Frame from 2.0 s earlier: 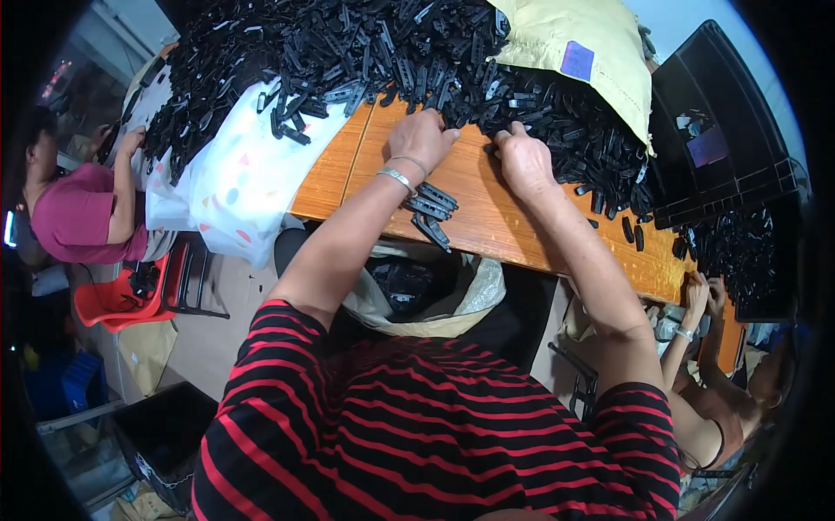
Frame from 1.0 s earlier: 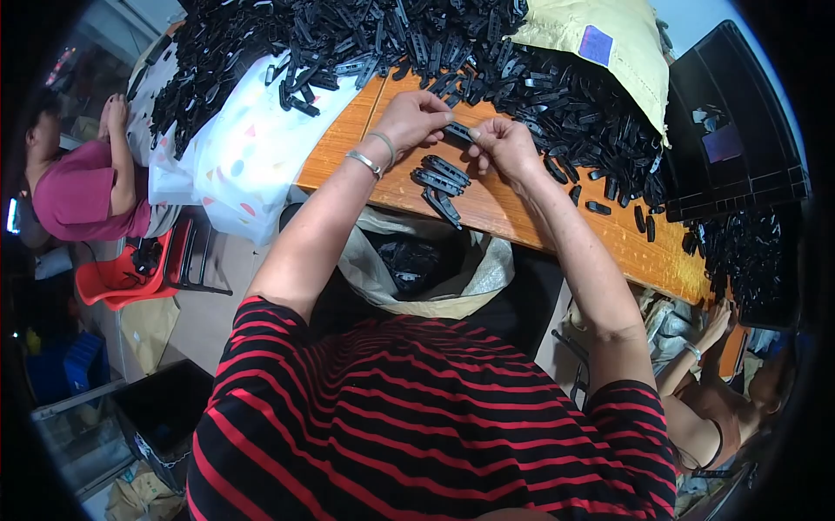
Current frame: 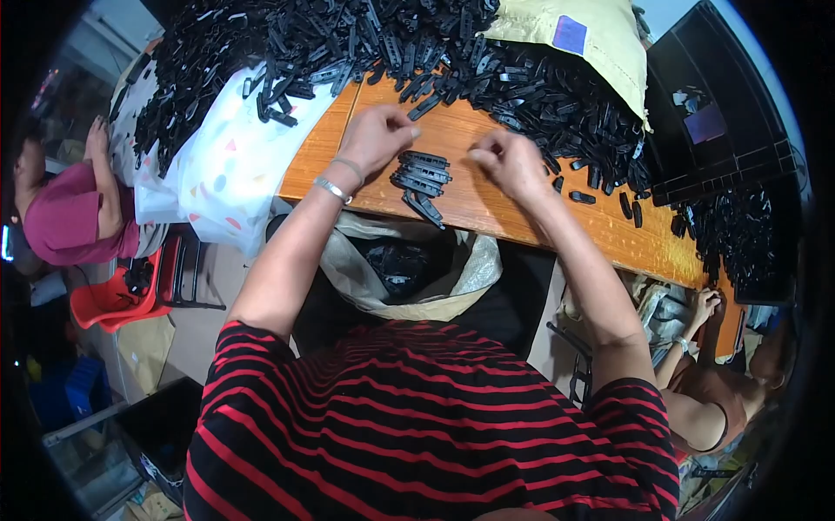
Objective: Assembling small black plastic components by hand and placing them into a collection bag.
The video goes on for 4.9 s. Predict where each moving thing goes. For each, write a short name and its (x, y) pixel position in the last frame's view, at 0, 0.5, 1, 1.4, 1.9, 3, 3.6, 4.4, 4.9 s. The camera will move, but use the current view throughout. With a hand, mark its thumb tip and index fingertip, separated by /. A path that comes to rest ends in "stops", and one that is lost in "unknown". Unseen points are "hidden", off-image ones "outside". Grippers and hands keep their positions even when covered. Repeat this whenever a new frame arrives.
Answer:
black plastic slotted bar: (424, 107) (435, 105) (445, 121) (443, 132) (442, 157) stops
left hand: (417, 133)/(407, 130) (423, 113)/(415, 106) (440, 114)/(438, 107) (436, 123)/(428, 123) (435, 137)/(422, 133) (426, 116)/(417, 109) (424, 124)/(416, 122) (422, 122)/(416, 119) (414, 121)/(409, 121)
right hand: (477, 153)/(484, 148) (448, 144)/(457, 131) (460, 120)/(461, 125) (452, 129)/(461, 138) (460, 149)/(474, 156) (463, 139)/(467, 131) (462, 135)/(459, 120) (471, 122)/(477, 112) (454, 125)/(461, 118)

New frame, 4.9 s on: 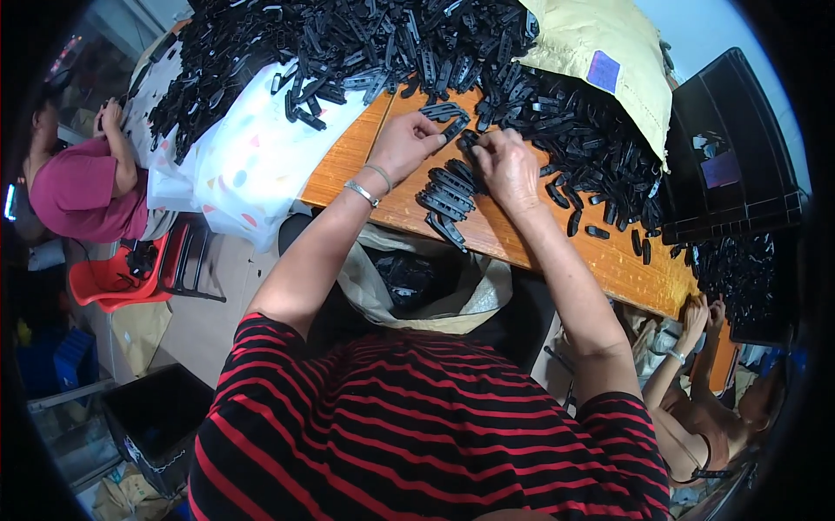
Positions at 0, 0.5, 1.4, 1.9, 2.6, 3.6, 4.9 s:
black plastic slotted bar: (454, 128) (466, 127) (476, 148) (473, 153) hidden hidden hidden
black plastic slotted bar: (441, 111) (441, 111) (441, 111) (441, 111) (454, 109) (474, 144) hidden
left hand: (442, 139)/(437, 138) (460, 140)/(457, 140) (465, 139)/(456, 137) (462, 143)/(451, 141) (444, 122)/(441, 110) (465, 133)/(457, 130) (465, 159)/(457, 154)
right hand: (481, 148)/(489, 141) (482, 147)/(485, 136) (487, 146)/(492, 152) (482, 151)/(493, 160) (471, 152)/(481, 142) (484, 139)/(487, 144) (476, 170)/(481, 165)

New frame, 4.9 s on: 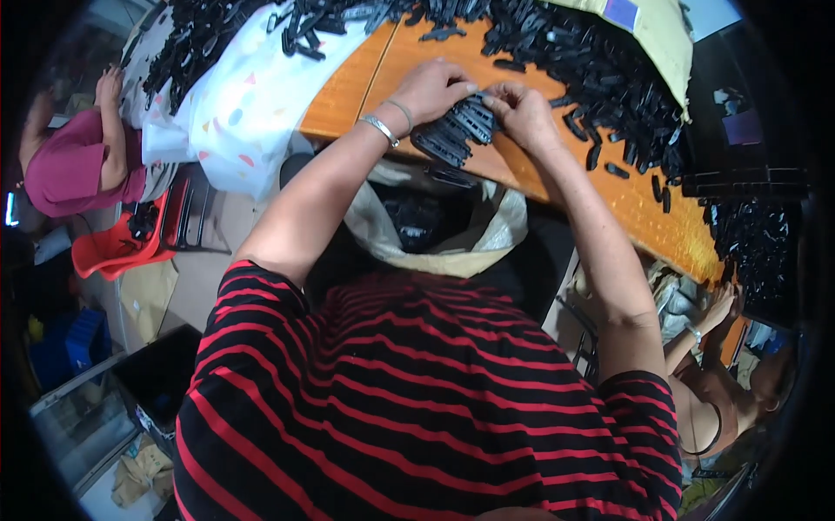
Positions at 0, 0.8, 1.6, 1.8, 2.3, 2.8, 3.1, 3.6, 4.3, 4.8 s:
handful of black plastic bars: (300, 36) (299, 37) (367, 21) (395, 30) (425, 62) stops
handful of black plastic clip pieces: hidden (584, 126) (519, 84) (500, 74) stops
black plastic slotted bar: hidden hidden hidden hidden (401, 64) (390, 89) (396, 93) (398, 108) (452, 120) (451, 127)
black plastic clip piece: hidden hidden hidden hidden (516, 101) (477, 125) (478, 123) (451, 128) stops
left hand: (473, 87)/(464, 84) (306, 49)/(286, 31) (375, 19)/(353, 12) (399, 32)/(375, 18) (415, 67)/(404, 37) (397, 97)/(392, 75) (394, 102)/(385, 91) (399, 118)/(387, 110) (440, 117)/(435, 110) (441, 122)/(432, 122)
right hand: (485, 100)/(490, 96) (586, 143)/(597, 128) (529, 106)/(533, 83) (513, 98)/(516, 75) (514, 111)/(524, 92) (490, 136)/(491, 119) (472, 132)/(479, 113) (466, 133)/(459, 121) (464, 114)/(470, 121) (461, 118)/(469, 126)

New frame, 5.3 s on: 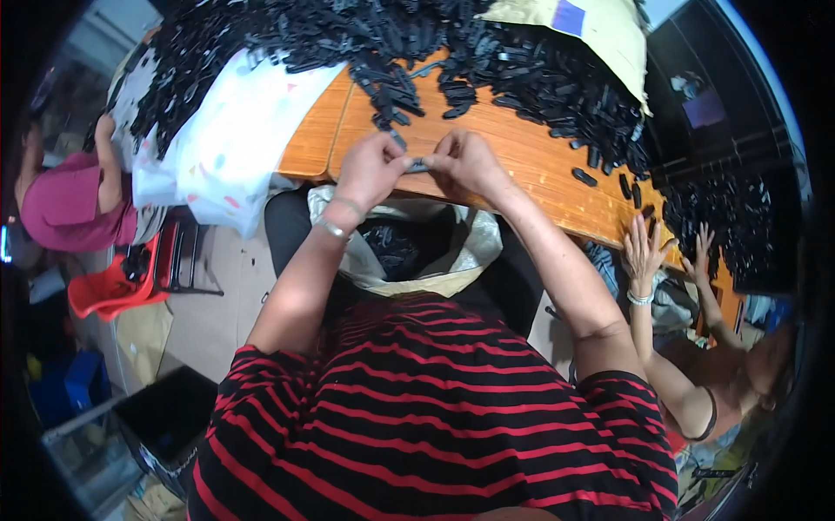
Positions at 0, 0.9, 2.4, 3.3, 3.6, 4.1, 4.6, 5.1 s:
black plastic slotted bar: (393, 135) (388, 140) (430, 158) hidden hidden hidden hidden hidden
black plastic slotted bar: hidden hidden hidden (383, 109) (386, 129) (435, 151) (429, 152) hidden
black plastic clip piece: hidden (457, 113) (457, 113) (433, 141) (424, 156) (436, 158) (430, 157) hidden
left hand: (406, 163)/(397, 162) (385, 141)/(389, 131) (423, 150)/(408, 148) (373, 119)/(365, 116) (374, 137)/(371, 134) (421, 152)/(417, 148) (418, 150)/(408, 149) (397, 152)/(394, 145)
right hand: (429, 160)/(445, 163) (447, 162)/(444, 150) (446, 156)/(459, 160) (444, 126)/(442, 126) (446, 137)/(449, 132) (443, 138)/(447, 145) (439, 143)/(450, 147) (469, 110)/(476, 106)

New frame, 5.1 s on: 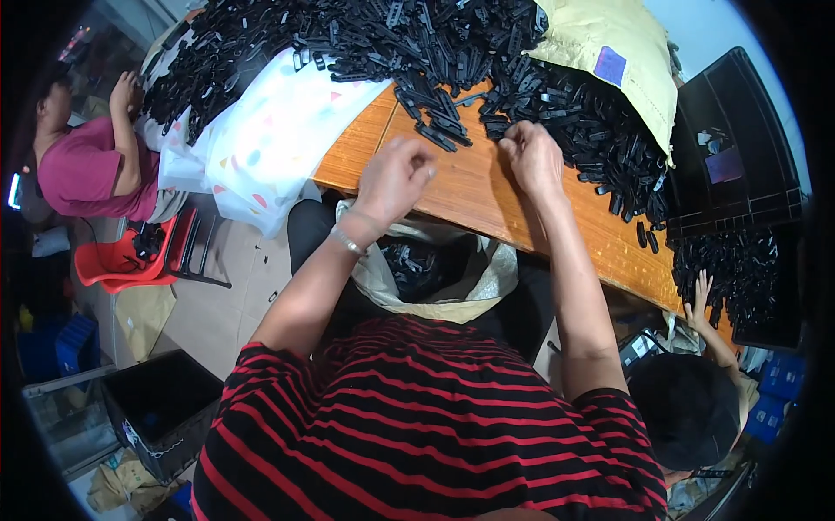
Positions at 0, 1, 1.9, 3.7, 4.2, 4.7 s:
black plastic slotted bar: (436, 137) (456, 166) (469, 174) hidden hidden hidden
left hand: (431, 177)/(430, 169) (450, 164)/(446, 159) (459, 164)/(446, 162) (465, 156)/(458, 154) (459, 162)/(443, 157) (445, 157)/(442, 147)
right hand: (504, 144)/(510, 141) (473, 170)/(476, 155) (477, 175)/(490, 182) (475, 164)/(482, 172) (469, 165)/(483, 174) (484, 158)/(494, 158)

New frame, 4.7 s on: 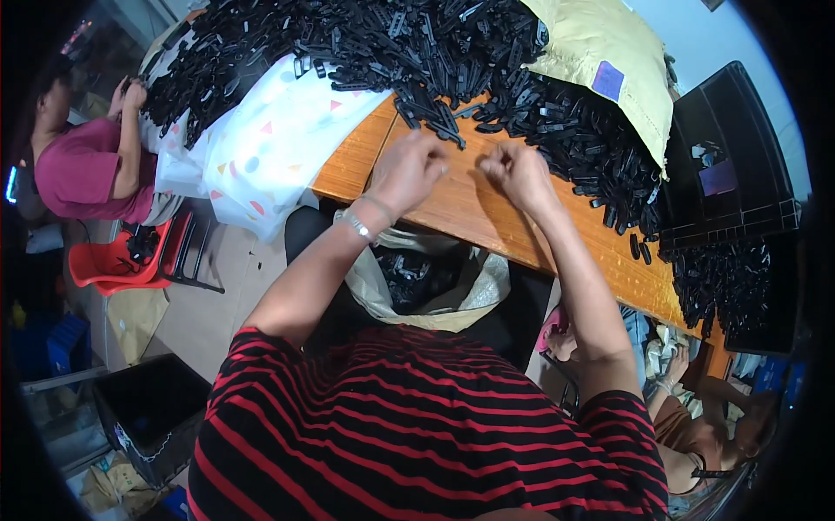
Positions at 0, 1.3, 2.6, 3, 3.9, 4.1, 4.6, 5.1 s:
black plastic slotted bar: hidden hidden (412, 124) (437, 150) (459, 176) (459, 182) (459, 191) hidden
black plastic clip piece: hidden hidden (520, 151) (477, 158) (457, 185) (458, 189) hidden hidden
left hand: (443, 169)/(440, 159) (456, 160)/(449, 159) (402, 125)/(409, 110) (424, 148)/(423, 137) (454, 166)/(448, 167) (451, 174)/(442, 175) (443, 186)/(429, 181) (444, 145)/(447, 133)
right hand: (482, 170)/(491, 170) (473, 165)/(478, 173) (525, 159)/(528, 144) (477, 167)/(489, 159) (470, 176)/(476, 184) (470, 180)/(476, 187) (462, 191)/(480, 201) (522, 164)/(526, 157)

